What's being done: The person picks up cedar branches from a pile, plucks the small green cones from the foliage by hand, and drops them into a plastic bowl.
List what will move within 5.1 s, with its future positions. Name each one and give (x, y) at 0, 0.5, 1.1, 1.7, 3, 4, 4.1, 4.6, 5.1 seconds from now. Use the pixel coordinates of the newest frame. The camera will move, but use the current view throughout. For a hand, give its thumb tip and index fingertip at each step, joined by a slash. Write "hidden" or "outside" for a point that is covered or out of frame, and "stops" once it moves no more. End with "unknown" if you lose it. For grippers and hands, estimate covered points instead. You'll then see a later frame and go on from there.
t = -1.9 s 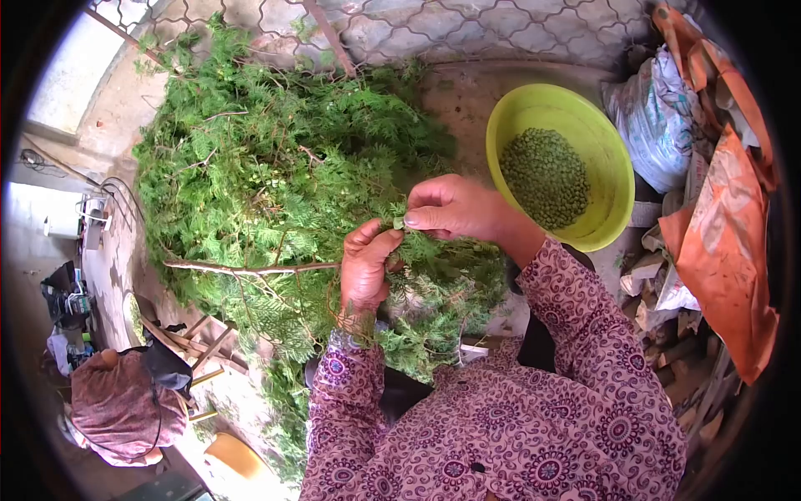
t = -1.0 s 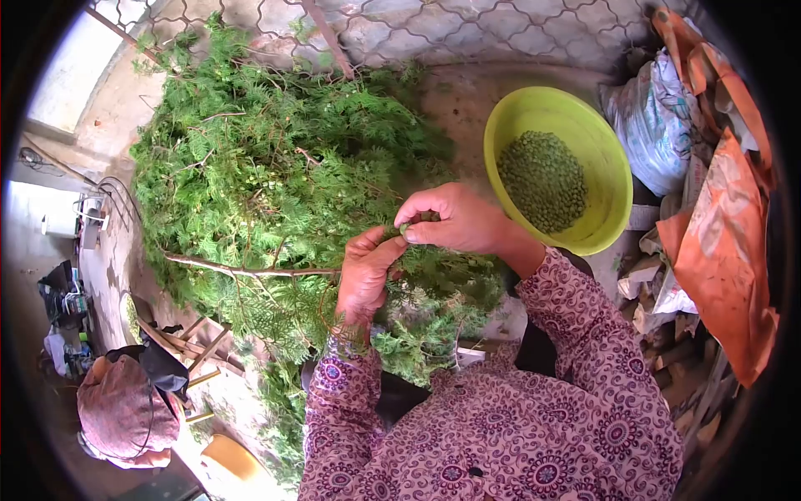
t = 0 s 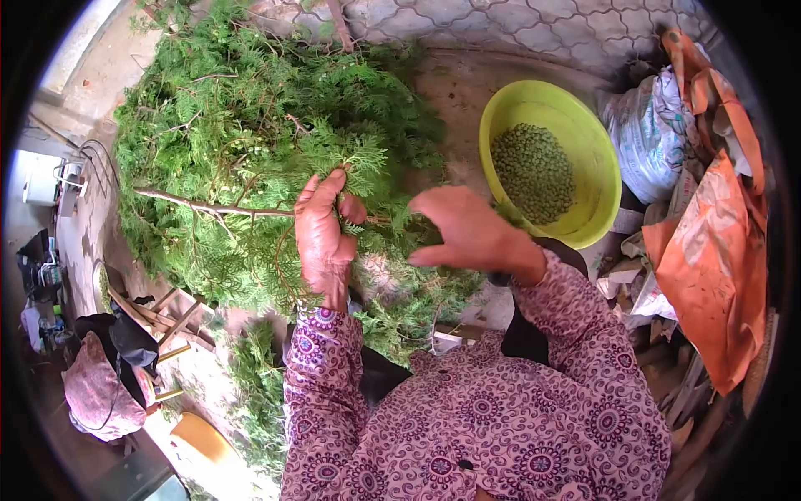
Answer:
leafy cedar branch: (369, 219) (371, 218) (437, 241) (440, 226) (423, 220) (421, 228) stops
left hand: (337, 172)/(336, 173) (337, 173)/(335, 170) (416, 235)/(418, 229) (426, 217)/(424, 202) (411, 207)/(412, 199) (418, 215)/(414, 202) (415, 216)/(412, 204) (422, 217)/(404, 207) (419, 215)/(417, 203)
right hand: (421, 245)/(418, 212) (432, 217)/(424, 203) (446, 228)/(434, 220) (449, 174)/(443, 153) (450, 177)/(440, 179) (440, 199)/(444, 210) (447, 184)/(444, 195) (425, 213)/(427, 201) (444, 170)/(435, 170)

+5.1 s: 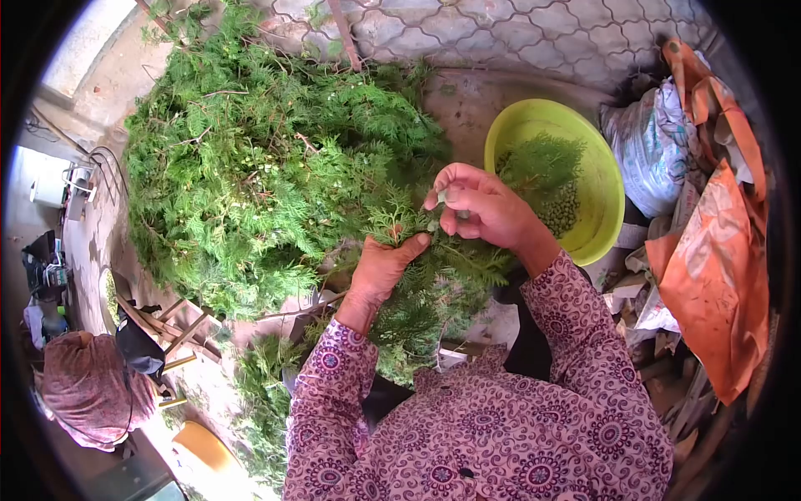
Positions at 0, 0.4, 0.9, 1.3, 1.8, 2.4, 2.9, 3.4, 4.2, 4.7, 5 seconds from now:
leafy cedar branch: (432, 250) (430, 252) (437, 246) (435, 222) (436, 227) (437, 235) (414, 228) (352, 211) (384, 198) (409, 173) (375, 174)
left hand: (425, 237)/(423, 225) (423, 233)/(420, 220) (425, 239)/(421, 219) (410, 224)/(398, 209) (419, 225)/(413, 210) (403, 236)/(396, 224) (370, 224)/(371, 220) (285, 217)/(300, 206) (317, 202)/(332, 193) (331, 228)/(341, 201) (316, 196)/(330, 186)
right hand: (449, 195)/(440, 195) (434, 229)/(433, 212) (454, 196)/(449, 208) (608, 124)/(605, 114) (460, 182)/(458, 134) (521, 138)/(511, 133) (601, 170)/(602, 161) (455, 264)/(452, 246) (398, 208)/(400, 201) (419, 199)/(410, 192) (474, 193)/(467, 201)

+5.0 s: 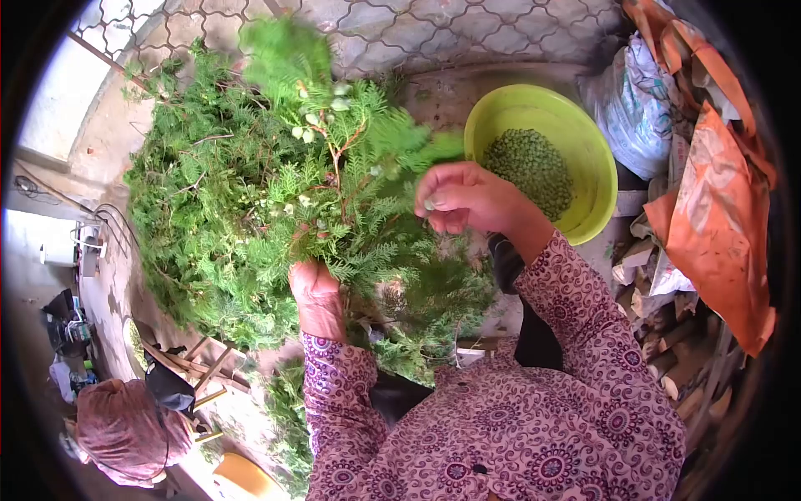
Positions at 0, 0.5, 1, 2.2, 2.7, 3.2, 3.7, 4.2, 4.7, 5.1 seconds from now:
leafy cedar branch: (350, 194) (390, 198) (389, 208) (392, 218) (379, 203) (393, 221) (399, 233) (426, 242) (419, 268) (425, 246)
left hand: (300, 224)/(312, 213) (338, 212)/(355, 208) (348, 216)/(355, 207) (385, 243)/(375, 224) (359, 230)/(365, 226) (386, 238)/(375, 218) (387, 247)/(383, 234) (396, 254)/(397, 252) (389, 256)/(400, 254) (390, 253)/(390, 246)
right hand: (431, 196)/(428, 204) (385, 218)/(387, 212) (384, 229)/(387, 210) (387, 228)/(398, 241) (399, 212)/(400, 200) (393, 207)/(401, 204) (415, 170)/(416, 186) (434, 222)/(433, 217) (433, 267)/(434, 261) (429, 166)/(434, 168)

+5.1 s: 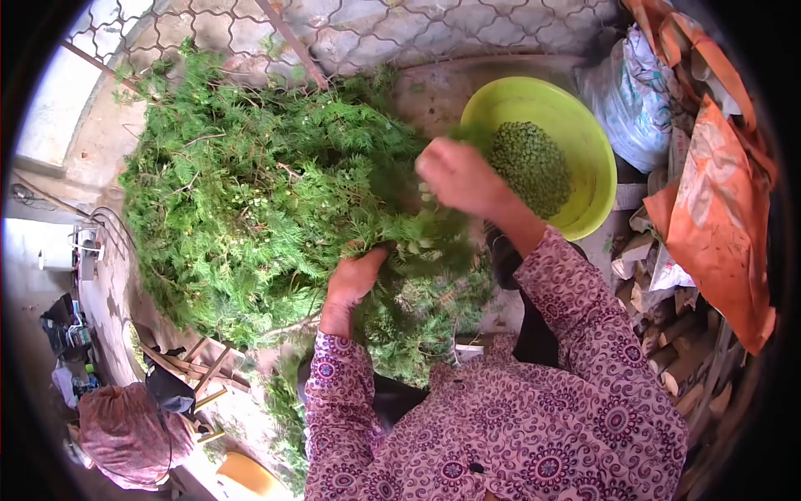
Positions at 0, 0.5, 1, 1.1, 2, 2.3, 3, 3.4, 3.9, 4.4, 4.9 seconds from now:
leafy cedar branch: (419, 244) (364, 190) (360, 187) (366, 183) (371, 177) (374, 188) (354, 185) (371, 182) (374, 178) (291, 180) (334, 172)
left hand: (384, 252)/(384, 244) (333, 221)/(338, 219) (341, 210)/(344, 205) (345, 207)/(349, 202) (354, 200)/(353, 190) (363, 201)/(356, 189) (331, 194)/(321, 186) (352, 190)/(346, 180) (359, 194)/(351, 185) (253, 200)/(270, 199) (299, 194)/(310, 193)
right hand: (422, 162)/(427, 164) (540, 117)/(543, 98) (383, 211)/(383, 195) (364, 215)/(367, 200) (368, 184)/(367, 176) (376, 179)/(375, 195) (382, 200)/(372, 199) (368, 202)/(363, 177) (381, 218)/(389, 227) (523, 107)/(524, 88) (382, 180)/(377, 178)

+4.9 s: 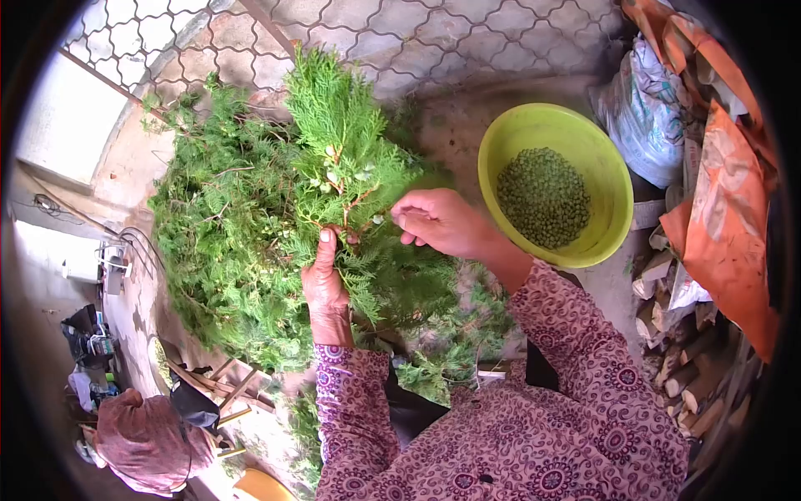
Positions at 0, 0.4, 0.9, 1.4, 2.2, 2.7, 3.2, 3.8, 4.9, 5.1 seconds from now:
leafy cedar branch: (357, 213) (360, 217) (363, 220) (340, 225) (347, 231) (399, 241) (391, 239) (397, 243) (383, 228) (392, 228)
left hand: (325, 234)/(335, 232) (332, 243)/(343, 240) (336, 241)/(347, 237) (304, 250)/(321, 251) (321, 252)/(334, 256) (361, 254)/(365, 255) (358, 252)/(360, 252) (362, 256)/(364, 253) (346, 236)/(353, 241) (356, 236)/(360, 241)
right hand: (400, 222)/(396, 219) (395, 224)/(397, 220) (385, 236)/(389, 241) (431, 236)/(430, 243) (416, 228)/(416, 234) (414, 252)/(398, 226) (398, 279)/(382, 257) (398, 264)/(385, 246) (445, 198)/(438, 188) (419, 225)/(416, 217)

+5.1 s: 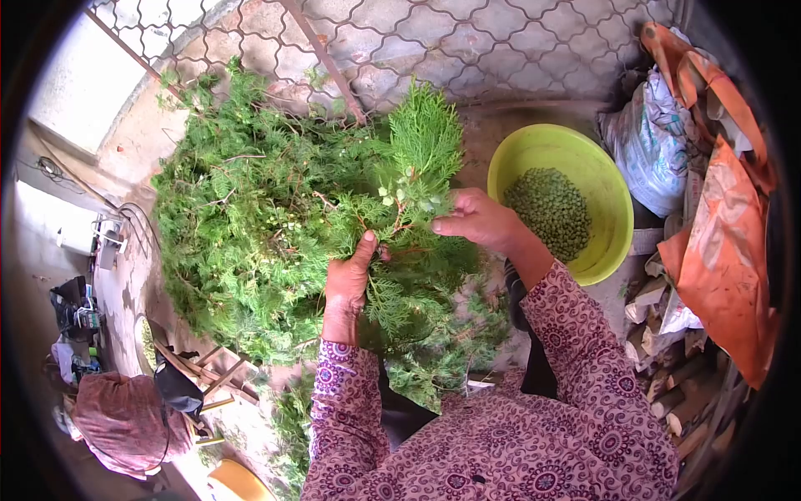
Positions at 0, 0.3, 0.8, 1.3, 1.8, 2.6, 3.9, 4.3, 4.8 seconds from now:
leafy cedar branch: (407, 228) (404, 234) (388, 239) (390, 241) (386, 237) (401, 244) (402, 253) (402, 252) (414, 262)
left hand: (372, 232)/(373, 238) (380, 247)/(374, 237) (393, 251)/(384, 234) (384, 240)/(380, 233) (370, 241)/(368, 237) (388, 252)/(384, 239) (399, 263)/(400, 253) (401, 265)/(402, 252) (405, 272)/(406, 262)
right hand: (435, 227)/(432, 220) (427, 234)/(420, 223) (417, 237)/(408, 234) (411, 244)/(403, 233) (437, 215)/(432, 211) (415, 243)/(425, 259) (413, 247)/(420, 230) (410, 249)/(420, 238) (430, 262)/(439, 270)

